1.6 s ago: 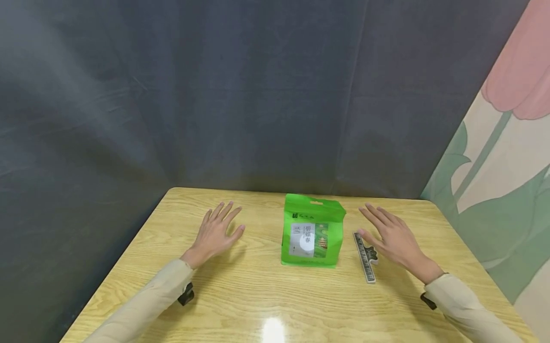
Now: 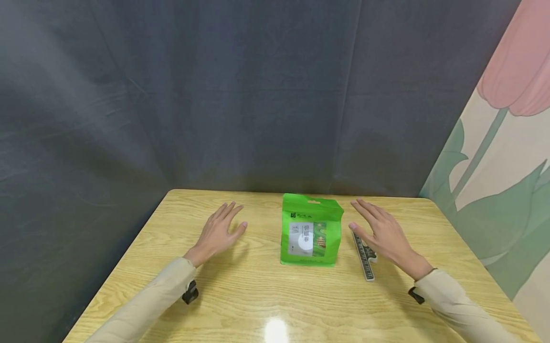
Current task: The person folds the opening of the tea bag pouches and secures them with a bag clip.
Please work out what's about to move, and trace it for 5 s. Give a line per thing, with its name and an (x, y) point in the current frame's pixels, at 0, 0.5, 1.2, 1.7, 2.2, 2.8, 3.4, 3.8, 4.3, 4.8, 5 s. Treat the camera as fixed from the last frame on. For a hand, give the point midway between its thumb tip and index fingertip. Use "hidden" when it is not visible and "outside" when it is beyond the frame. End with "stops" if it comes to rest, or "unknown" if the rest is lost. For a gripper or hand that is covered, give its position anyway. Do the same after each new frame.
left hand: (250, 214) (253, 215) (256, 216) (259, 216) (266, 214) (271, 211) (277, 205) (281, 201) (286, 197) (293, 196) (296, 196)
right hand: (358, 214) (356, 214) (351, 210) (349, 208) (346, 209) stops

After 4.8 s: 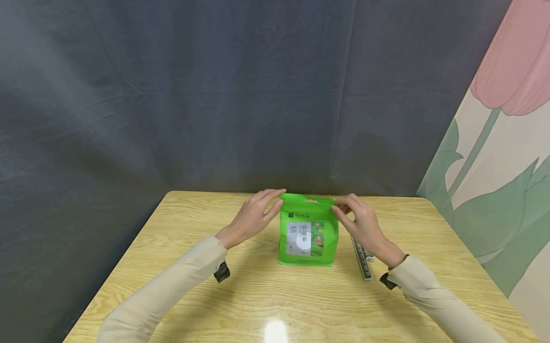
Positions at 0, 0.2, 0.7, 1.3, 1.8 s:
left hand: (291, 196) (294, 196) (303, 196) (307, 199) (309, 200)

